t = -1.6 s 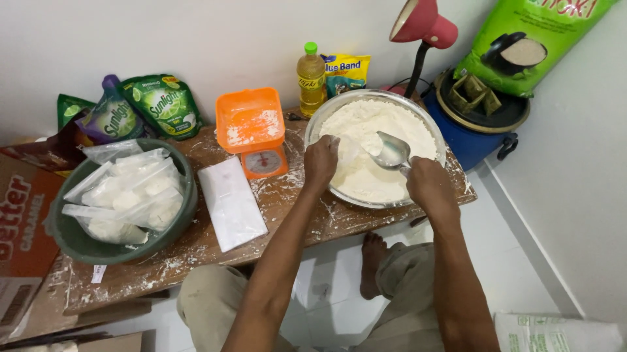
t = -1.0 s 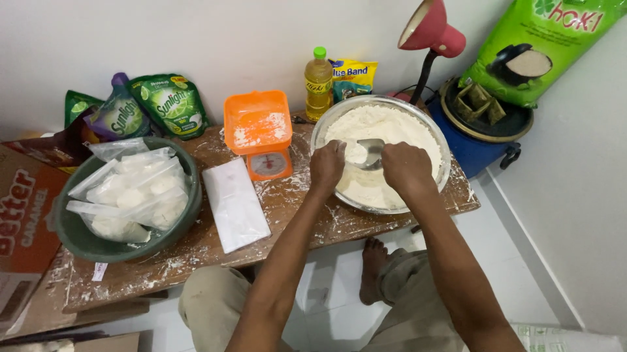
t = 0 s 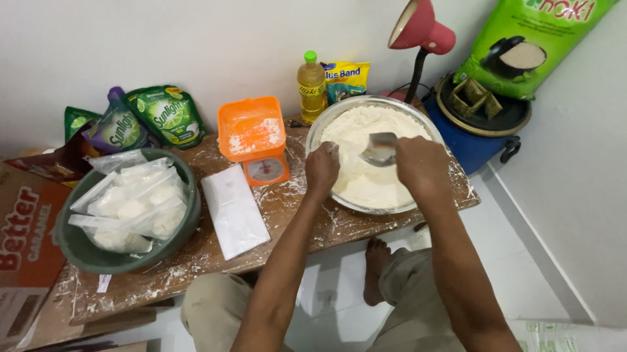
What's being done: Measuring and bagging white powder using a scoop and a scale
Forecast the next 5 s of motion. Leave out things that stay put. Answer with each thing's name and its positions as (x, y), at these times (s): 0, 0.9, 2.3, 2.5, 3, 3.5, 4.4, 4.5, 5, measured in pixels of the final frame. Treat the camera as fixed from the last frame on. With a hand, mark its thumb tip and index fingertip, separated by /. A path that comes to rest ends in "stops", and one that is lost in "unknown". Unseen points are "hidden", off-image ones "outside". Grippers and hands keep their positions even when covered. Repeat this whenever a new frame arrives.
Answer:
metal scoop: (383, 151) (386, 168) (368, 184) stops
clear plastic bag of white powder: (345, 164) (360, 156) (328, 126) (298, 121) (237, 112) (238, 123) stops
left hand: (336, 147)/(335, 147) (349, 139)/(352, 137) (312, 107)/(312, 115) (280, 98)/(278, 97) (219, 87)/(218, 92) (220, 104)/(219, 112) (201, 117)/(210, 133) (203, 121)/(211, 138) (205, 134)/(213, 144)
right hand: (408, 159)/(406, 161) (408, 177)/(404, 175) (351, 111)/(348, 125) (324, 101)/(322, 115) (258, 91)/(263, 101) (253, 109)/(255, 118) (271, 122)/(275, 129) (271, 127)/(275, 131) (275, 132)/(276, 136)

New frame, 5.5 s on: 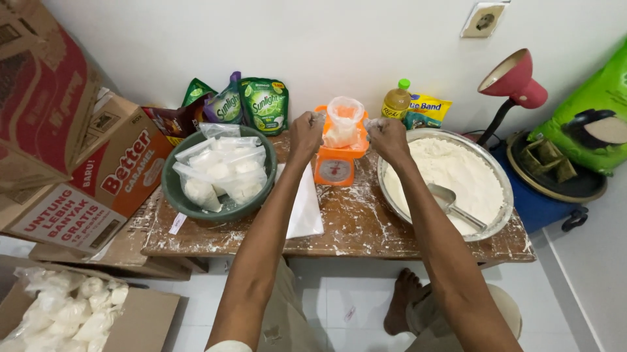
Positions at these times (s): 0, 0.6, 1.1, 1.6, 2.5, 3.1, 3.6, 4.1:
metal scoop: (447, 201) (447, 201) (447, 201) (447, 201) (447, 201) (447, 201) (460, 197) (455, 197)
clear plastic bag of white powder: (344, 122) (345, 121) (350, 116) (373, 117) (429, 155) (427, 182) (425, 187) (425, 189)
left hand: (322, 117)/(320, 122) (336, 106)/(334, 110) (340, 95)/(342, 104) (362, 92)/(363, 100) (426, 138)/(419, 132) (428, 161)/(425, 166) (423, 166)/(421, 169) (425, 168)/(423, 172)
right hand: (372, 130)/(369, 136) (359, 113)/(359, 122) (370, 105)/(366, 114) (401, 105)/(396, 105) (456, 145)/(446, 151) (450, 172)/(444, 170) (473, 194)/(468, 197) (468, 211)/(466, 213)

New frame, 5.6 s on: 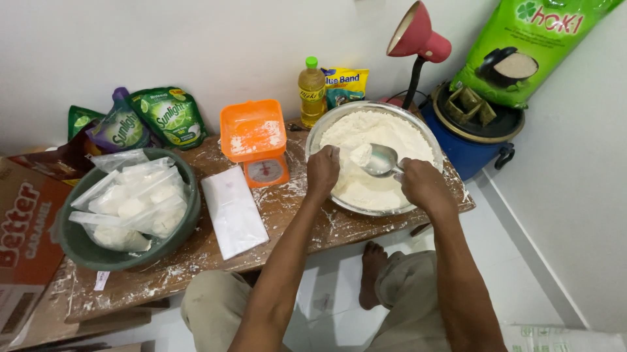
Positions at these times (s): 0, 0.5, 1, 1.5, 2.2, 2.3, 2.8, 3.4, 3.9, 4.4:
metal scoop: (382, 161) (368, 163) (361, 160) (391, 154) (378, 169) (377, 170) (370, 174) stops
clear plastic bag of white powder: (346, 168) (346, 168) (344, 168) (348, 169) (352, 164) (351, 165) (351, 166) (355, 160) (355, 148) (333, 130)
left hand: (337, 150)/(337, 154) (337, 151)/(338, 154) (336, 151)/(337, 153) (337, 153)/(336, 153) (340, 152)/(340, 154) (340, 151)/(340, 154) (341, 147)/(342, 148) (353, 146)/(339, 140) (344, 127)/(347, 134) (317, 109)/(322, 114)
right hand: (407, 180)/(404, 175) (395, 173)/(392, 177) (389, 161)/(386, 170) (421, 166)/(417, 173) (401, 178)/(400, 178) (401, 179)/(400, 179) (373, 161)/(374, 155) (372, 150)/(365, 151) (377, 139)/(376, 148) (355, 120)/(354, 135)

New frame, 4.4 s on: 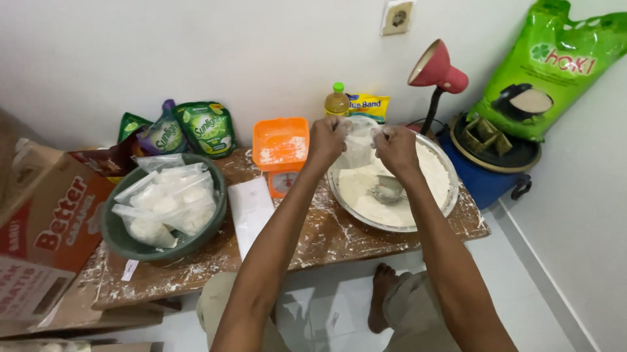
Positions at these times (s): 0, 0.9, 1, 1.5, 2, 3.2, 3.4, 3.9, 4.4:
clear plastic bag of white powder: (359, 144) (273, 129) (275, 131) (274, 135) (274, 140) (274, 140) (274, 140) (278, 136) (278, 131)
left hand: (346, 125)/(350, 129) (259, 111)/(261, 117) (260, 113)/(263, 120) (260, 117)/(259, 124) (240, 122)/(252, 138) (248, 135)/(250, 146) (256, 129)/(253, 134) (263, 120)/(265, 126) (259, 114)/(265, 119)
right hand: (379, 136)/(377, 150) (291, 117)/(290, 127) (291, 121)/(289, 132) (288, 127)/(289, 134) (296, 140)/(295, 144) (302, 145)/(301, 150) (297, 136)/(297, 141) (289, 127)/(290, 135) (294, 123)/(291, 132)

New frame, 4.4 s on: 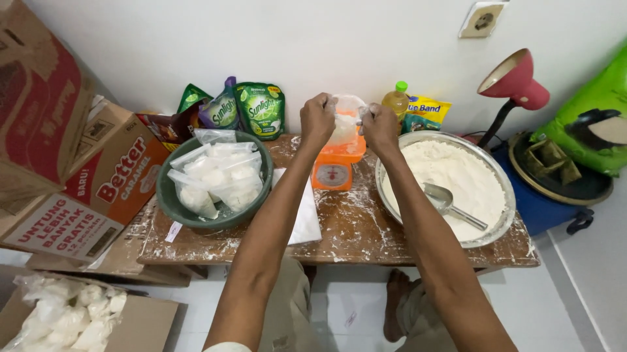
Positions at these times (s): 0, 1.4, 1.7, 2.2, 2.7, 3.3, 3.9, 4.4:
metal scoop: (443, 200) (443, 200) (443, 200) (443, 200) (449, 199) (444, 197) (439, 190) (470, 182)
clear plastic bag of white powder: (346, 121) (437, 160) (441, 168) (430, 191) (423, 188) (422, 189) (420, 189) (425, 186)
left hand: (331, 101)/(335, 107) (433, 133)/(431, 143) (437, 147)/(431, 155) (434, 166)/(429, 164) (424, 163)/(422, 169) stops
right hand: (366, 115)/(360, 124) (466, 162)/(454, 161) (468, 164)/(457, 164) (455, 179)/(447, 176) (480, 198)/(482, 194) (467, 209)/(466, 212) (461, 200)/(458, 201) (493, 205)/(488, 204)

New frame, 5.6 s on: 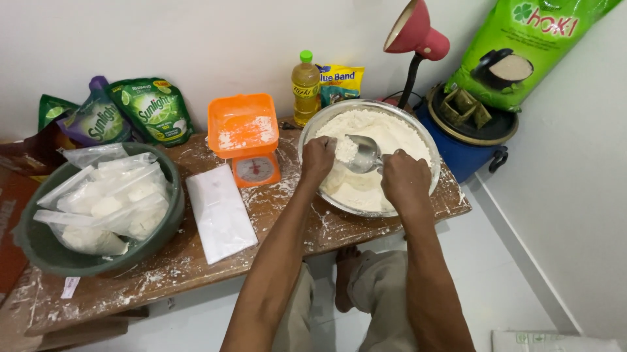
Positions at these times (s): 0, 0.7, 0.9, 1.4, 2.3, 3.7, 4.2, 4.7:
metal scoop: (362, 154) (353, 155) (354, 155) (358, 152) (362, 171) stops
clear plastic bag of white powder: (339, 164) (339, 162) (338, 162) (338, 163) (344, 155) (355, 154) (340, 139) (290, 124)
left hand: (331, 140)/(334, 145) (331, 143)/(332, 146) (330, 142)/(331, 145) (331, 143)/(331, 144) (337, 135)/(343, 133) (343, 132)/(344, 133) (327, 113)/(327, 115) (267, 96)/(272, 98)
right hand: (394, 173)/(388, 168) (381, 167)/(375, 167) (380, 164)/(373, 164) (384, 161)/(378, 164) (390, 176)/(387, 175) (375, 146)/(368, 148) (365, 126)/(364, 139) (321, 107)/(317, 116)

